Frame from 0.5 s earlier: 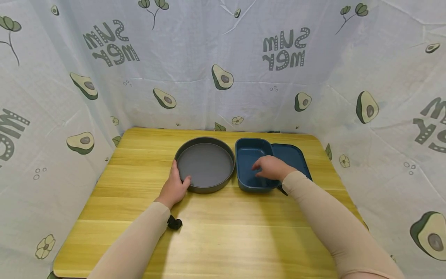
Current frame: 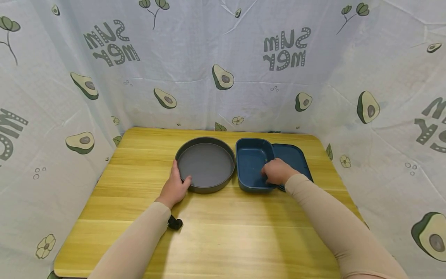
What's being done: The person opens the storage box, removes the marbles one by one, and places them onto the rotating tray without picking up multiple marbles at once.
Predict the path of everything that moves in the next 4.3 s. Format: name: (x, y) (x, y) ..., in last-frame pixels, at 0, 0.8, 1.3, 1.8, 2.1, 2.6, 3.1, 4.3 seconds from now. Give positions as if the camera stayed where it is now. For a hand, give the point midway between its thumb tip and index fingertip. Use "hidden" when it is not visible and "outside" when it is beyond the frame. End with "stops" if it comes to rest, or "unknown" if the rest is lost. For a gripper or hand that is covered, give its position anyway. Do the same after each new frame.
right hand: (274, 182) (277, 185) (278, 184) (278, 181) (276, 184) (268, 180) (261, 175) (247, 167)

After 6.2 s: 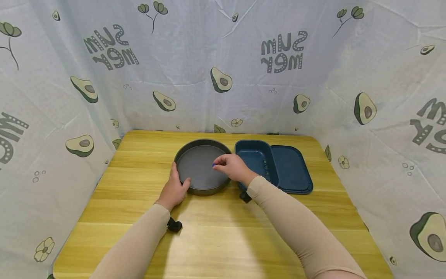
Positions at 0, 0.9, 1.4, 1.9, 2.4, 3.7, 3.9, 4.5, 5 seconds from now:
blue glass marble: (214, 165) (211, 166) (207, 183) hidden hidden hidden hidden hidden hidden
right hand: (221, 168) (218, 170) (218, 169) (224, 165) (248, 167) (276, 187) stops

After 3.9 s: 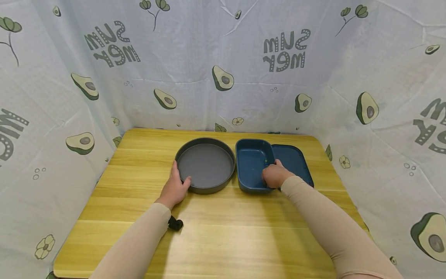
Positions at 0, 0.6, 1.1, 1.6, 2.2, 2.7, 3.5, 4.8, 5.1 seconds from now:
dark glass marble: hidden hidden hidden hidden hidden hidden (247, 166) (229, 164) (225, 164)
right hand: (277, 186) (277, 187) (274, 187) (272, 184) (267, 179) (261, 174) (255, 168) (236, 165) (232, 166)

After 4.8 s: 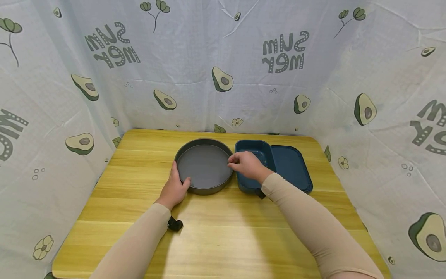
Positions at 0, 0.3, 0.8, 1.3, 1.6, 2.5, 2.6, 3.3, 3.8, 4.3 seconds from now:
dark glass marble: (229, 164) (224, 165) (219, 165) (216, 166) (215, 167) (214, 168) (214, 168) (203, 186) hidden hidden
right hand: (236, 166) (232, 167) (226, 167) (223, 169) (222, 170) (221, 171) (221, 171) (224, 167) (246, 167) (269, 173)

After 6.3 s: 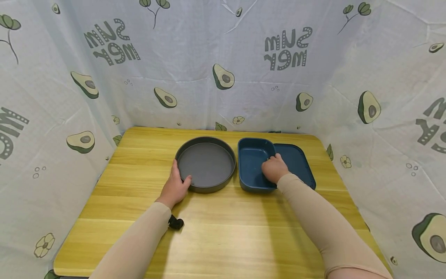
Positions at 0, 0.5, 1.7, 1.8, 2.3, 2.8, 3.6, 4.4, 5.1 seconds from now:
clear greenish glass marble: hidden hidden (256, 169) (256, 169) (251, 169) (245, 168) (236, 163) (226, 161) (220, 163)
right hand: (275, 172) (274, 171) (266, 171) (265, 171) (259, 170) (252, 169) (244, 164) (234, 162) (227, 164)

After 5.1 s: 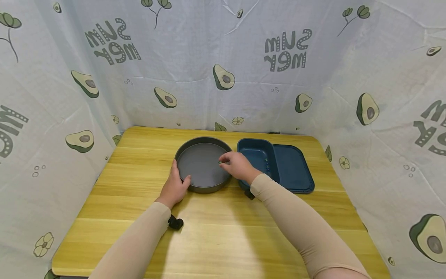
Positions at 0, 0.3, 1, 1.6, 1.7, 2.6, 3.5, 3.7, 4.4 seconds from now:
clear greenish glass marble: (220, 163) (218, 163) (205, 179) (205, 179) (205, 179) hidden hidden hidden hidden
right hand: (227, 165) (224, 165) (232, 161) (270, 162) (273, 164) (276, 171) (269, 173) (266, 172) (261, 170)

